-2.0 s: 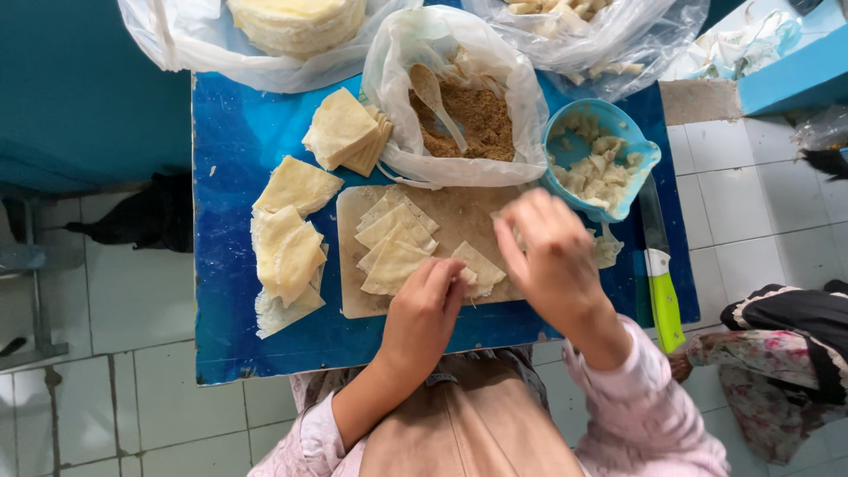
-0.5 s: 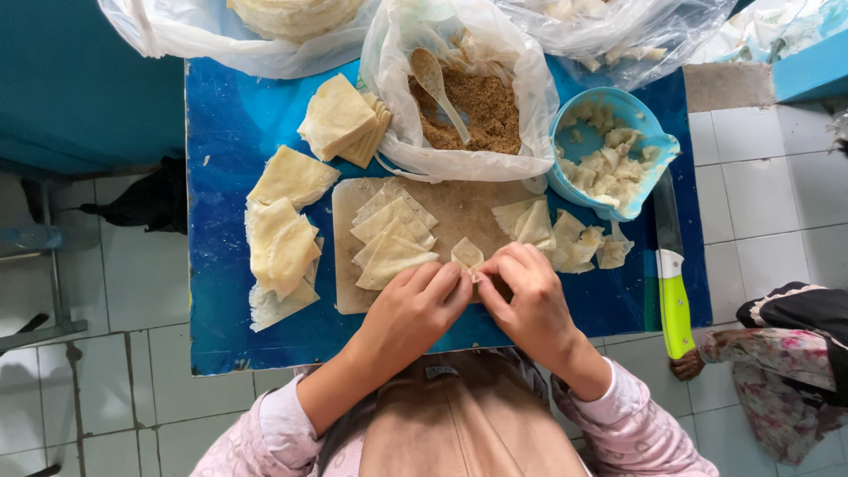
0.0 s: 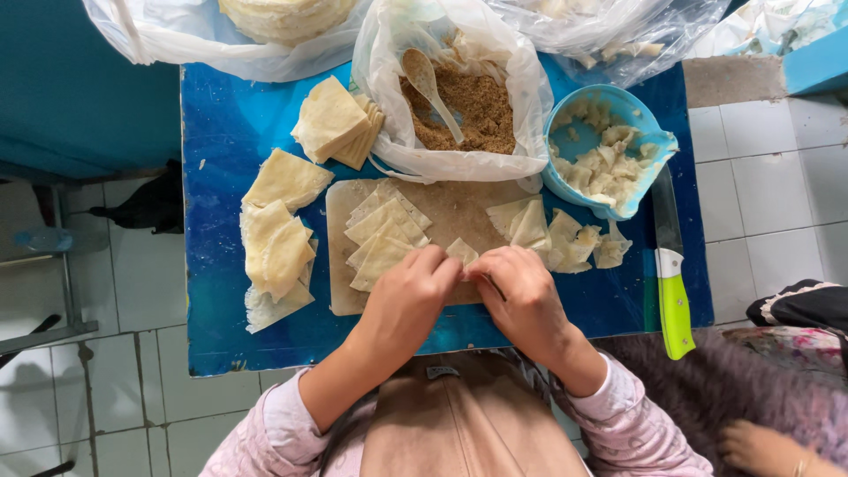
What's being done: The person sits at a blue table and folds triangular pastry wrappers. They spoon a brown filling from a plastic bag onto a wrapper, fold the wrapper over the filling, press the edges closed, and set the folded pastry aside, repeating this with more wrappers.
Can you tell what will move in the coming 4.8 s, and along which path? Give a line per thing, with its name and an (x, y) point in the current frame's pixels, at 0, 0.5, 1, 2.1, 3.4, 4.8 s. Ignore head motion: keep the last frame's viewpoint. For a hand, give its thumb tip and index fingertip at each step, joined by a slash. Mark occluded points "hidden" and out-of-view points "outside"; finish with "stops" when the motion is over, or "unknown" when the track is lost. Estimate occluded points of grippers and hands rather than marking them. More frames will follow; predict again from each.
triangular pastry wrapper: (462, 256) (459, 255) (461, 256) (459, 267) (452, 242) hidden
triangular pastry wrapper: (380, 264) (380, 264) (380, 264) (380, 264) (380, 264) (454, 264)
left hand: (450, 285)/(451, 275) (440, 292)/(454, 267) (454, 270)/(447, 264) (434, 306)/(446, 260) (390, 247)/(349, 199) (387, 265)/(389, 239)
right hand: (477, 277)/(475, 269) (487, 289)/(469, 275) (477, 271)/(471, 262) (469, 284)/(469, 269) (462, 249)/(462, 241) (511, 276)/(499, 262)

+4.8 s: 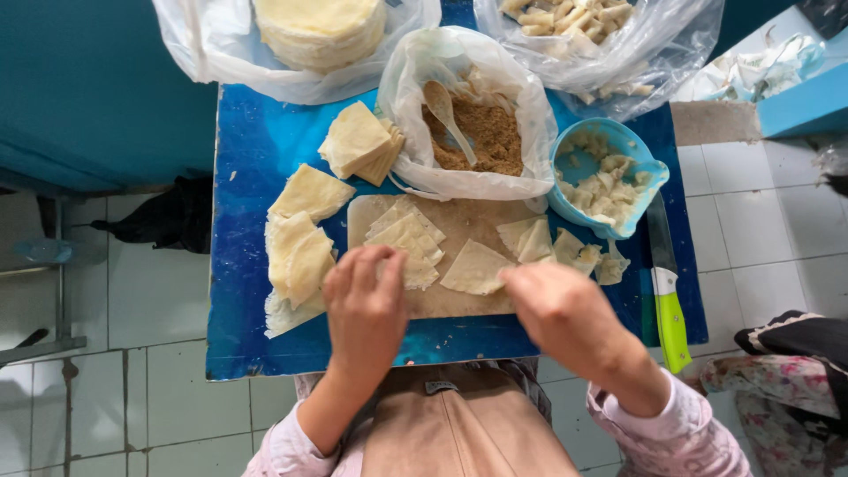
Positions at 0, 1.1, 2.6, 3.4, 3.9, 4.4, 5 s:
translucent plastic spoon: (448, 119) (473, 127) (502, 278) (500, 277) (508, 273) (510, 146) (495, 153)
left hand: (396, 279)/(399, 254) (458, 286)/(459, 264) (450, 290)/(447, 254) (457, 292)/(454, 255) (460, 291)/(456, 258) (466, 285)/(466, 267) (468, 291)/(467, 283)
right hand: (516, 293)/(505, 278) (500, 123)/(499, 123) (555, 289)/(550, 280) (553, 292)/(551, 284) (559, 274)/(551, 272) (555, 149)/(549, 145) (496, 270)/(504, 268)

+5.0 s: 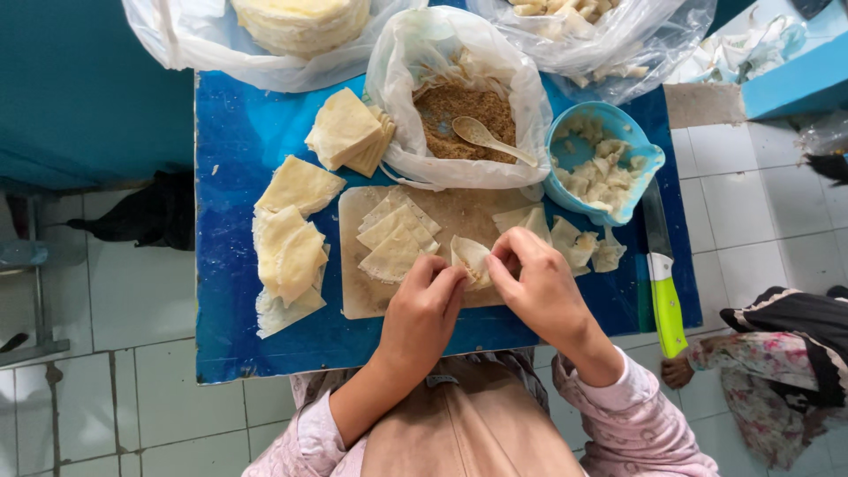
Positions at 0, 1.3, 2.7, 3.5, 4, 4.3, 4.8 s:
triangular pastry wrapper: (472, 261) (462, 261) stops
left hand: (463, 282)/(462, 274) (463, 301)/(454, 274) (450, 300)/(458, 272) (457, 277)/(454, 271) (454, 278)/(450, 271) (445, 285)/(455, 266) (450, 283)/(450, 252)
right hand: (490, 260)/(498, 257) (487, 296)/(475, 280) (494, 298)/(476, 278) (471, 285)/(472, 273) (474, 281)/(472, 271) (467, 268)/(470, 263) (466, 281)/(466, 263)

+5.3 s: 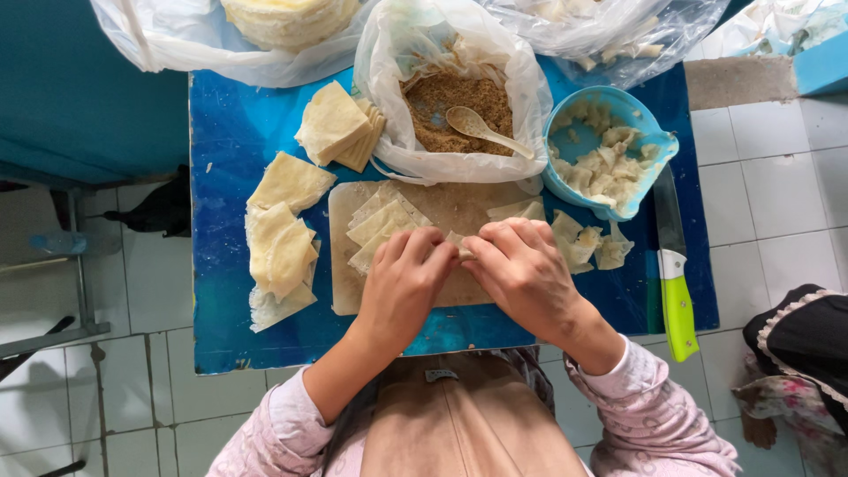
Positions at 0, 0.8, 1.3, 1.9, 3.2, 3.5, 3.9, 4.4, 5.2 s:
translucent plastic spoon: (484, 130) (484, 130) (484, 130) (484, 130) (486, 126) (478, 112) (458, 110) (490, 241) (475, 269)
triangular pastry wrapper: (458, 248) (457, 251) (456, 244) (500, 117) hidden hidden hidden hidden hidden
triangular pastry wrapper: (378, 246) (378, 246) (378, 246) (378, 246) (378, 246) (462, 261) (447, 265) (430, 274) (421, 275)
left hand: (450, 265)/(451, 252) (445, 263)/(453, 248) (428, 271)/(445, 223) (389, 238)/(383, 209) (450, 264)/(436, 251) (457, 265)/(449, 262) (444, 265)/(444, 245) (432, 270)/(427, 250) (433, 271)/(429, 248)
right hand: (472, 265)/(469, 242) (467, 267)/(462, 252) (466, 253)/(461, 235) (521, 135)/(526, 127) (513, 132)/(523, 133) (497, 118)/(504, 121) (479, 102)/(477, 100) (535, 244)/(528, 239) (524, 292)/(510, 274)

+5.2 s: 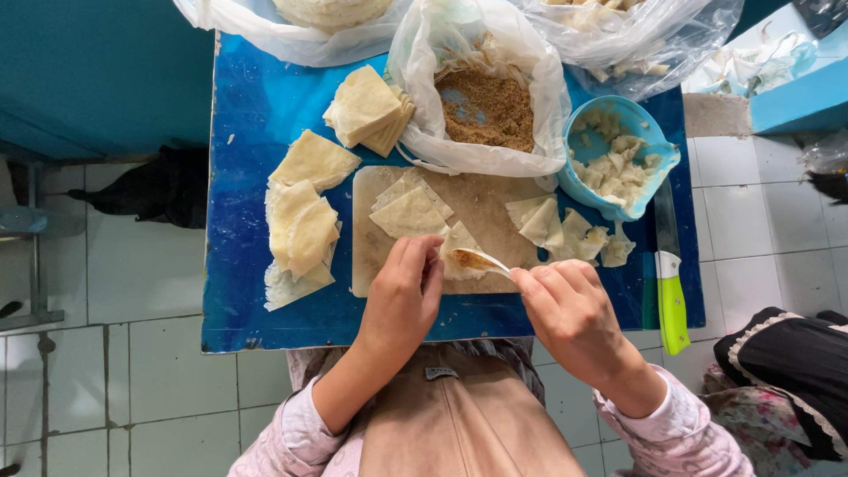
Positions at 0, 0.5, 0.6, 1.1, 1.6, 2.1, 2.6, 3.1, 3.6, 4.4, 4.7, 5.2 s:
translucent plastic spoon: (484, 262) (498, 246) (510, 208) (484, 105) stops
triangular pastry wrapper: (461, 253) (465, 258) (466, 254) (462, 240) (458, 236) (457, 230) (466, 230) (467, 227) (470, 233) (468, 240) (467, 233) (470, 251)
left hand: (439, 263)/(438, 240) (447, 260)/(446, 242) (448, 259)/(450, 243) (454, 268)/(449, 262) (452, 269)/(446, 255) (441, 294)/(454, 261) (456, 269)/(447, 263) (447, 274)/(441, 264) (436, 288)/(450, 250) (446, 271)/(455, 244) (436, 274)/(449, 248) (439, 292)/(448, 261)
right hand: (527, 288)/(516, 269) (536, 253)/(530, 248) (546, 219)/(539, 214) (475, 279)/(490, 270) (472, 271)/(476, 259) (483, 293)/(472, 270) (468, 268)/(472, 264) (462, 277)/(464, 263) (469, 287)/(462, 260) (465, 273)/(459, 251) (463, 265)/(460, 247) (471, 280)/(469, 263)

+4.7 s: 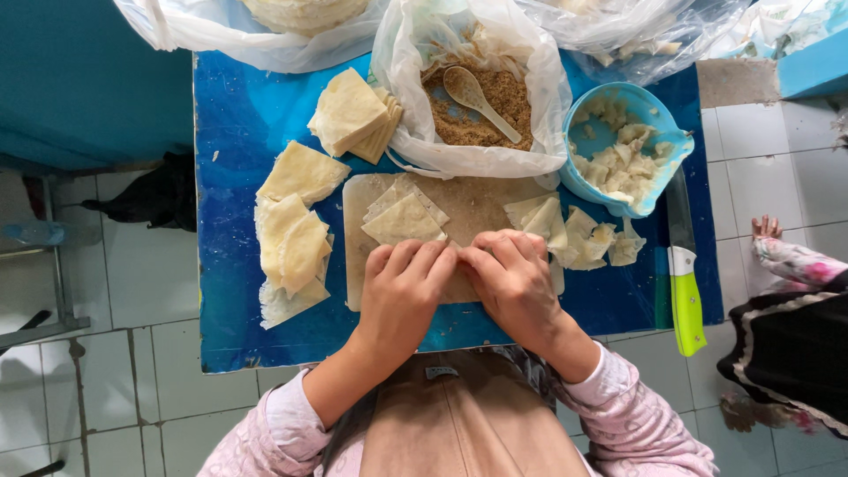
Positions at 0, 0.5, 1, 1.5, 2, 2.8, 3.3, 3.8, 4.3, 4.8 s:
translucent plastic spoon: (477, 101) (477, 101) (477, 101) (477, 101) (477, 101) (474, 97) (476, 98) (470, 251) (464, 267) (498, 157)
triangular pastry wrapper: (456, 252) (462, 269) (460, 245) hidden hidden hidden hidden hidden hidden hidden
triangular pastry wrapper: (403, 221) (403, 221) (403, 221) (403, 221) (419, 222) (460, 261) (441, 266) (438, 269) (440, 265) (444, 264)
left hand: (439, 276)/(451, 249) (443, 294)/(451, 263) outside/(554, 467) (445, 455)/(475, 438) (380, 228)/(389, 209) (447, 268)/(432, 267) (423, 270)/(415, 243) (415, 283)/(406, 247) (420, 278)/(406, 239) (436, 277)/(429, 255)
right hand: (466, 265)/(462, 248) (475, 281)/(472, 265) (467, 249)/(470, 237) outside (463, 276)/(458, 266) (503, 117)/(511, 116) (521, 100)/(512, 96) (528, 262)/(517, 255) (529, 309)/(509, 283) (551, 176)/(548, 172)

